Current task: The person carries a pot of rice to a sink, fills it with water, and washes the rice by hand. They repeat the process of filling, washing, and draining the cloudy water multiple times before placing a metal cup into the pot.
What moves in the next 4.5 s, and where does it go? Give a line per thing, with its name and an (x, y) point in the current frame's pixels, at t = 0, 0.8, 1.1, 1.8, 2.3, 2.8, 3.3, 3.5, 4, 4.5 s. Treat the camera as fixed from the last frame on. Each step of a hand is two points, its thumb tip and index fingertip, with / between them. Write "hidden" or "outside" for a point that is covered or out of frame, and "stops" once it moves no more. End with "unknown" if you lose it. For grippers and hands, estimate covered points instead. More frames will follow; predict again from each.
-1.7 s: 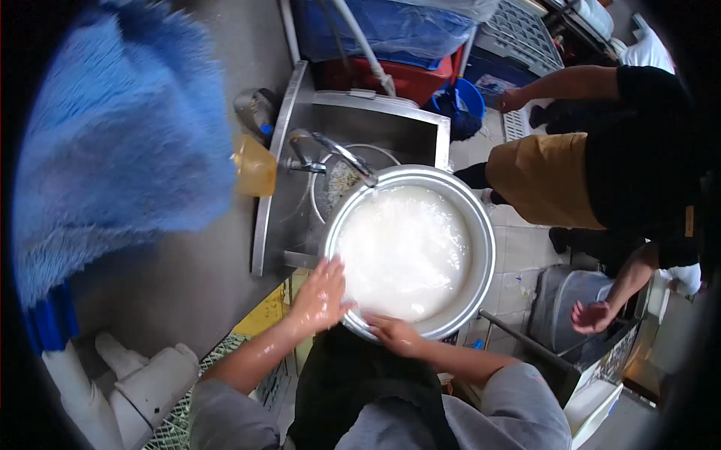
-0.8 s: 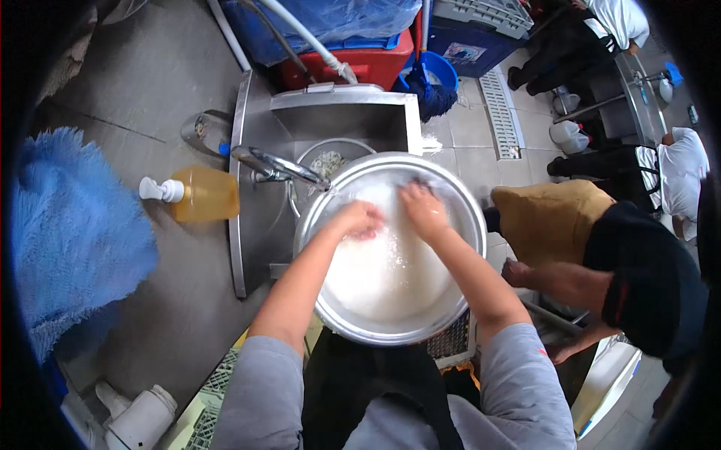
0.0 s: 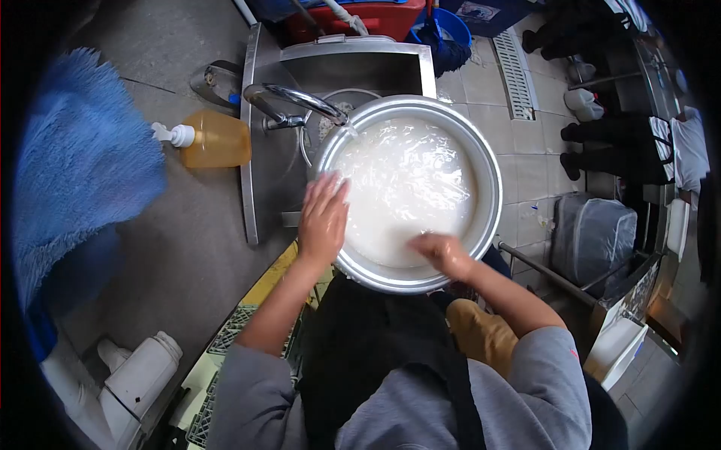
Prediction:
curved chrome faucet spout: (291, 96) (291, 96) (291, 96) (291, 96) (291, 96) (291, 96) (286, 93) (292, 81) (283, 39) (288, 42)
left hand: (348, 212)/(345, 185) (404, 207)/(411, 182) (362, 191)/(368, 175) (338, 174)/(345, 169) (377, 173)/(374, 170) (366, 160)/(376, 159) (345, 127)/(340, 121) (349, 99)/(345, 100) (343, 32)/(337, 33) (333, 151)/(324, 136)
right hand: (422, 254)/(407, 247) (432, 179)/(434, 160) (365, 143)/(364, 128) (359, 221)/(351, 211) (329, 200)/(317, 192) (409, 152)/(415, 131) (346, 274)/(348, 243) (428, 277)/(424, 265) (377, 228)/(370, 207) (466, 249)/(481, 237)

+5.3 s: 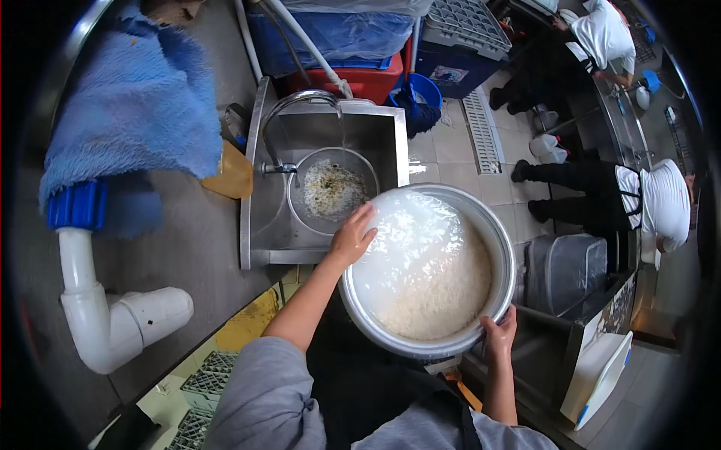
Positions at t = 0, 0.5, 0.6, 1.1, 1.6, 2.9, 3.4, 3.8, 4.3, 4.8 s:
large metal pot of rice: (427, 270) (424, 268) (425, 268) (423, 265) (422, 262) (419, 257) stops
left hand: (374, 231)/(372, 209) (364, 232)/(365, 207) (363, 231)/(364, 206) (361, 228)/(362, 205) (361, 227)/(362, 202) (355, 228)/(356, 202) stops
right hand: (484, 319)/(496, 303) (480, 316)/(494, 299) (481, 315)/(494, 298) (482, 310)/(496, 293) (480, 306)/(495, 287) (479, 297)/(493, 278) (482, 295)/(495, 275) (480, 295)/(496, 271) (480, 295)/(496, 272) (480, 289)/(497, 266)

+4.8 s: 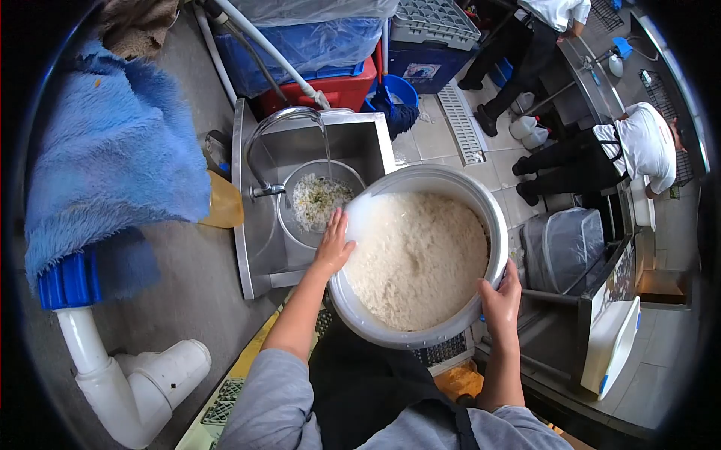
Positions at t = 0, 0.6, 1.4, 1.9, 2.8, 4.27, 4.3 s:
large metal pot of rice: (418, 255) (417, 254) (414, 253) (412, 252) (410, 250) stops
right hand: (483, 281)/(496, 255) (481, 279)/(496, 252) (478, 277)/(494, 246) (475, 275)/(496, 246) (475, 277)/(491, 244) (467, 270)/(484, 240) (466, 270)/(484, 239)

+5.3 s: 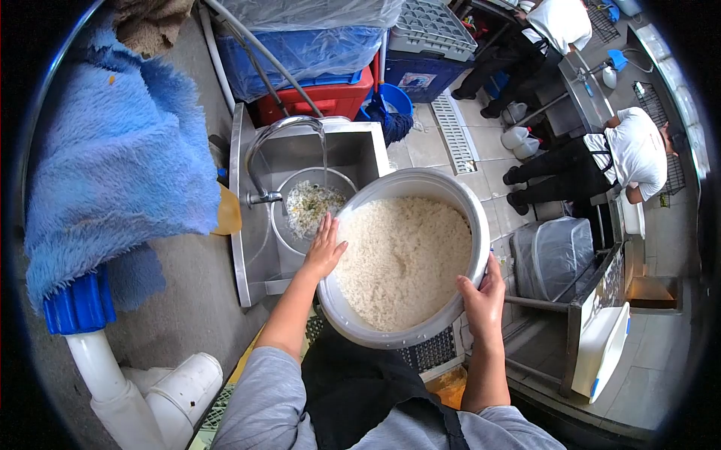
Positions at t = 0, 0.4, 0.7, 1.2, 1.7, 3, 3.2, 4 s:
large metal pot of rice: (403, 258) (407, 261) (389, 270) (359, 271) (360, 271) (351, 258) (349, 261) (350, 265)
right hand: (461, 280)/(481, 250) (473, 293)/(485, 268) (453, 296)/(459, 282) (338, 117)/(132, 100) unknown

